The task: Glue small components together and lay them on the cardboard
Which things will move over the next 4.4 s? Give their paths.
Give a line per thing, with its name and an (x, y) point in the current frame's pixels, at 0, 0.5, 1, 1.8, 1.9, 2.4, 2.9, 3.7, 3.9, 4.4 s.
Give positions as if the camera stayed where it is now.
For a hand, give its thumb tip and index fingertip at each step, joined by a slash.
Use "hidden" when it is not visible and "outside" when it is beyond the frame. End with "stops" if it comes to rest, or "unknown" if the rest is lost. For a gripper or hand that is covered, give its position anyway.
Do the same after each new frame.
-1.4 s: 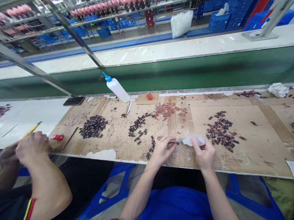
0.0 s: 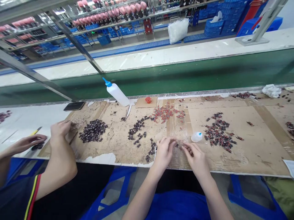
left hand: (173, 142)/(177, 142) (172, 146)/(176, 146) (171, 145)/(176, 145) (173, 147)/(178, 147) (174, 148)/(178, 147) (175, 149)/(178, 149) (176, 150)/(179, 149) (155, 150)/(156, 140) (157, 146)/(157, 135) (170, 149)/(172, 134)
right hand: (183, 146)/(181, 145) (182, 146)/(179, 148) (183, 148)/(179, 149) (178, 148)/(176, 147) (178, 148)/(176, 147) (178, 150)/(176, 149) (178, 151)/(178, 147) unknown

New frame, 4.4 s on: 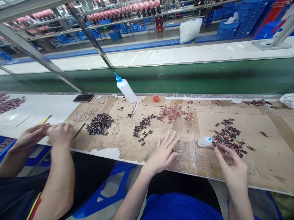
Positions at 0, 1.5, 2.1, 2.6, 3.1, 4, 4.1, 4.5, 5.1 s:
small glue bottle with blue nozzle: (205, 142) (204, 150) (204, 151) (205, 150) (204, 146) (202, 139) stops
left hand: (175, 152)/(178, 136) (182, 149)/(185, 146) (182, 149)/(184, 148) (181, 149)/(184, 148) (185, 130)/(188, 131) (187, 133)/(188, 134) (186, 137)/(188, 139) (184, 149)/(187, 152) (184, 150)/(187, 150)
right hand: (215, 149)/(216, 145) (202, 148)/(202, 152) (202, 148)/(202, 152) (205, 147)/(204, 151) unknown

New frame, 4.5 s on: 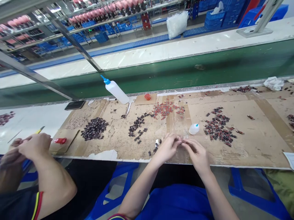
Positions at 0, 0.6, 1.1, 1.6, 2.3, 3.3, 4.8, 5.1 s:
small glue bottle with blue nozzle: (194, 129) (194, 129) (194, 129) (194, 129) (194, 129) (202, 130) (197, 139) (195, 139)
small black component: (180, 141) (180, 140) (184, 144) (184, 144) (187, 146) hidden hidden hidden
small red component: (182, 141) (185, 142) (186, 144) (186, 144) (189, 146) hidden hidden hidden
left hand: (179, 141)/(182, 144) (179, 142)/(182, 142) (183, 144)/(185, 145) (183, 145)/(186, 145) (186, 148)/(190, 147) (167, 138)/(170, 140) (177, 143)/(179, 140) (177, 142)/(179, 140)
right hand: (183, 143)/(181, 141) (186, 143)/(186, 141) (184, 145)/(185, 144) (185, 144)/(185, 145) (188, 147)/(187, 148) (194, 133)/(202, 131) (195, 134)/(195, 138) (193, 134)/(193, 138)

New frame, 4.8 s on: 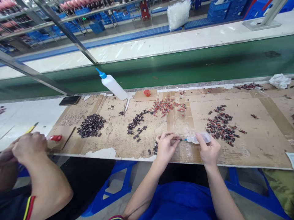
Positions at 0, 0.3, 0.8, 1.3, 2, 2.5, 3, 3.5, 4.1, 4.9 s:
small glue bottle with blue nozzle: (198, 138) (197, 138) (206, 126) (199, 127) (199, 127) (199, 127) (199, 127) (199, 127) (199, 127) (214, 130)
left hand: (178, 141)/(180, 139) (178, 141)/(180, 139) (182, 135)/(182, 133) (182, 119)/(184, 121) (179, 140)/(181, 137) (178, 139)/(182, 139) (181, 141)/(185, 142) (182, 146)/(185, 144) (167, 141)/(171, 139) (170, 137)/(174, 137)
right hand: (196, 134)/(196, 137) (195, 133)/(194, 137) (202, 131)/(210, 129) (195, 134)/(209, 127) (188, 140)/(186, 139) (185, 140)/(185, 140) (184, 142)/(184, 142) (186, 145)/(184, 142) (207, 135)/(212, 127) (208, 133)/(214, 132)

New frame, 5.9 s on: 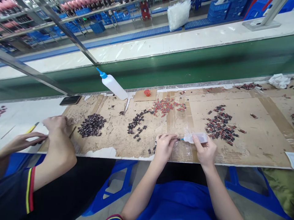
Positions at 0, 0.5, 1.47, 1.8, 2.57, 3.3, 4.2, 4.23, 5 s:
small glue bottle with blue nozzle: (195, 139) (196, 138) (200, 128) (204, 130) (202, 128) stops
small black component: (178, 139) (178, 139) (178, 139) (178, 139) (178, 139) (178, 139) (180, 144) (180, 144) (184, 144)
small red component: hidden hidden hidden hidden (184, 137) (185, 139) (182, 144) (182, 144) (186, 144)
left hand: (175, 139)/(178, 137) (175, 139)/(178, 139) (175, 125)/(177, 125) (177, 110)/(178, 111) (183, 136)/(185, 140) (176, 139)/(180, 139) (178, 143)/(183, 145) (178, 143)/(183, 145) (183, 144)/(186, 144)
right hand: (193, 135)/(194, 139) (193, 135)/(194, 138) (194, 131)/(206, 129) (195, 130)/(211, 122) (186, 140)/(183, 138) (185, 140)/(183, 139) (182, 144)/(179, 146) (182, 144)/(179, 146) (186, 146)/(183, 145)

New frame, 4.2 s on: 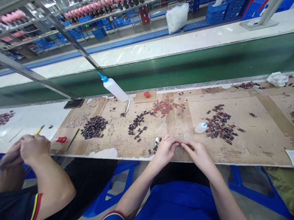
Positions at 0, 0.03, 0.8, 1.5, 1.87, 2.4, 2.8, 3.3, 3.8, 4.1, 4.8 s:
small glue bottle with blue nozzle: (201, 128) (201, 128) (201, 128) (201, 128) (201, 128) (210, 131) (208, 138) (205, 142) (199, 142) (200, 142) (206, 139)
small red component: (181, 144) (182, 144) (185, 143) (197, 142) hidden hidden hidden hidden hidden hidden hidden
left hand: (178, 143)/(183, 145) (178, 143)/(182, 145) (182, 143)/(185, 144) (186, 144)/(189, 138) (159, 140)/(161, 139) (178, 143)/(182, 142) (178, 142)/(183, 140) (182, 147)/(183, 139) (180, 145)/(181, 140) stops
right hand: (182, 144)/(178, 146) (182, 144)/(178, 146) (185, 145)/(183, 145) (200, 144)/(199, 144) (200, 134)/(207, 126) (204, 135)/(210, 132) (208, 134)/(206, 134) (204, 137)/(203, 141) (196, 138)/(197, 142) (198, 137)/(198, 143) (204, 136)/(205, 139)

